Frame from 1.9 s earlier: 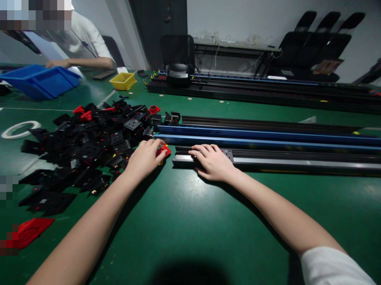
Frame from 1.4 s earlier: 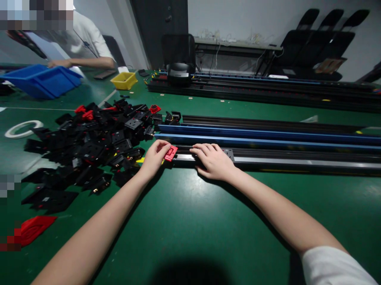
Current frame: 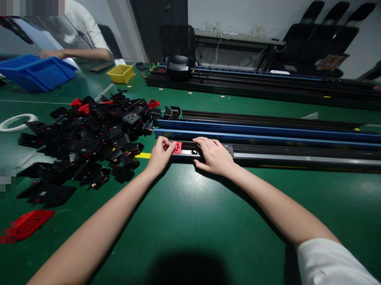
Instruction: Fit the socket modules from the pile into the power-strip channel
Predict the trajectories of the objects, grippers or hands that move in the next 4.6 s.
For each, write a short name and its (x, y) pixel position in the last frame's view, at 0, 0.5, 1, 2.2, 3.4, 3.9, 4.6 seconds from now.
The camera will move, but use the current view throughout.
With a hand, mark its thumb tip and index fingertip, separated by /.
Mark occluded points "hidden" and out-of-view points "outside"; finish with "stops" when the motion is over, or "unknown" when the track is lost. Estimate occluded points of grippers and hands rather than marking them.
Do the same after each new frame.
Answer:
red socket module: (177, 147) (192, 148) (191, 151) (196, 146) stops
left hand: (176, 143)/(168, 146) (182, 148)/(185, 147) (177, 143)/(180, 145) (175, 144)/(177, 146) (169, 146)/(167, 144) (169, 146)/(167, 145) (166, 143)/(168, 144)
right hand: (195, 160)/(193, 141) (194, 160)/(190, 142) (194, 160)/(186, 147) (195, 160)/(188, 150) (195, 160)/(189, 146) stops

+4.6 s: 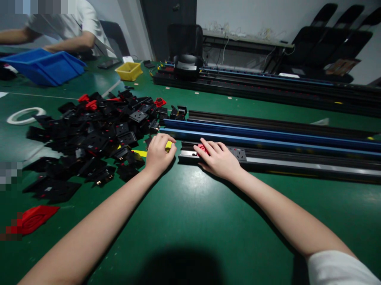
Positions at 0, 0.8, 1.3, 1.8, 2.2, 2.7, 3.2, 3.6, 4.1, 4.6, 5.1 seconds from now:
black socket module: (167, 148) (163, 144) (166, 147) (168, 146) (170, 147) (171, 146) (172, 147) (172, 147) (173, 149) (174, 148) (178, 148)
left hand: (173, 143)/(174, 144) (166, 144)/(164, 137) (164, 140)/(161, 135) (161, 142)/(169, 137) (170, 142)/(168, 137) (167, 140)/(159, 135) (174, 143)/(168, 139) (171, 141)/(167, 134) (175, 143)/(173, 140) (174, 140)/(175, 138) (177, 140)/(178, 140)

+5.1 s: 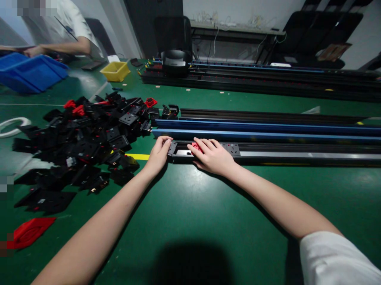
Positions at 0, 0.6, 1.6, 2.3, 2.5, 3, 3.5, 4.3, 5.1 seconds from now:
black socket module: (172, 148) (175, 148) (179, 148) (186, 149) (186, 150) (187, 149) (189, 149) (194, 145) (197, 145)
row of black socket modules: (231, 149) (231, 149) (231, 149) (231, 149) (231, 149) (231, 149) (235, 150) (238, 150) (241, 150)
left hand: (170, 140)/(172, 140) (170, 142)/(174, 140) (181, 148)/(173, 151) (183, 150)/(181, 145) (183, 150)/(182, 145) (181, 149)/(183, 145) (182, 152)/(179, 149) (177, 152)/(173, 146) unknown

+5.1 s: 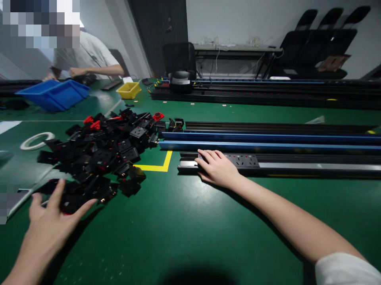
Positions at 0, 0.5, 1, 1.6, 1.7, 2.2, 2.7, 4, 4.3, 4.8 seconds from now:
black socket module: hidden (160, 174) (163, 169) (165, 169) (166, 169) (170, 170) (168, 168) (170, 164) stops

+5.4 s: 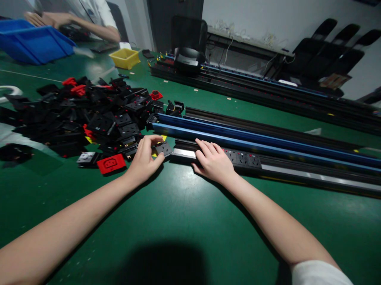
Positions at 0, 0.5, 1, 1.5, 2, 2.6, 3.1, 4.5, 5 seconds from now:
black socket module: (164, 150) (165, 147) (167, 142) (167, 147) (168, 145) (174, 146) (178, 147) (194, 150) (197, 147)
left hand: (163, 154)/(162, 140) (169, 154)/(160, 142) (167, 149)/(163, 135) (164, 151)/(168, 134) (168, 149)/(167, 133) (171, 152)/(172, 136) (174, 159)/(175, 137) (176, 165)/(179, 153) (175, 164)/(177, 154)
right hand: (194, 162)/(197, 156) (194, 162)/(197, 156) (194, 162)/(197, 156) (194, 162)/(197, 156) (194, 163)/(197, 156) (193, 162)/(198, 141) (193, 162)/(199, 141) (195, 162)/(187, 145) (194, 162)/(185, 149)

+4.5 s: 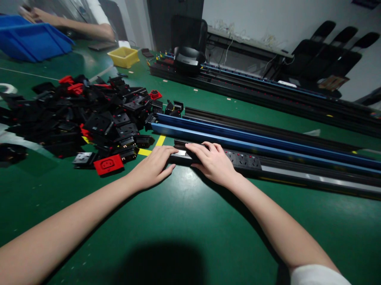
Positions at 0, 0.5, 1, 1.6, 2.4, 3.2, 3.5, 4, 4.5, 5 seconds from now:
black socket module: (193, 151) (197, 148) (199, 148) stops
row of black socket modules: (243, 160) (244, 161) (247, 161) (252, 162) stops
left hand: (174, 166)/(178, 153) (174, 165)/(176, 155) (174, 164)/(175, 155) (174, 164)/(175, 155) (172, 160)/(167, 143) (171, 156)/(166, 142) (167, 153)/(168, 145) (164, 151)/(162, 140) (162, 147)/(160, 143) (159, 147)/(158, 138)
right hand: (194, 164)/(186, 146) (193, 164)/(184, 150) (193, 164)/(189, 152) (192, 164)/(193, 157) stops

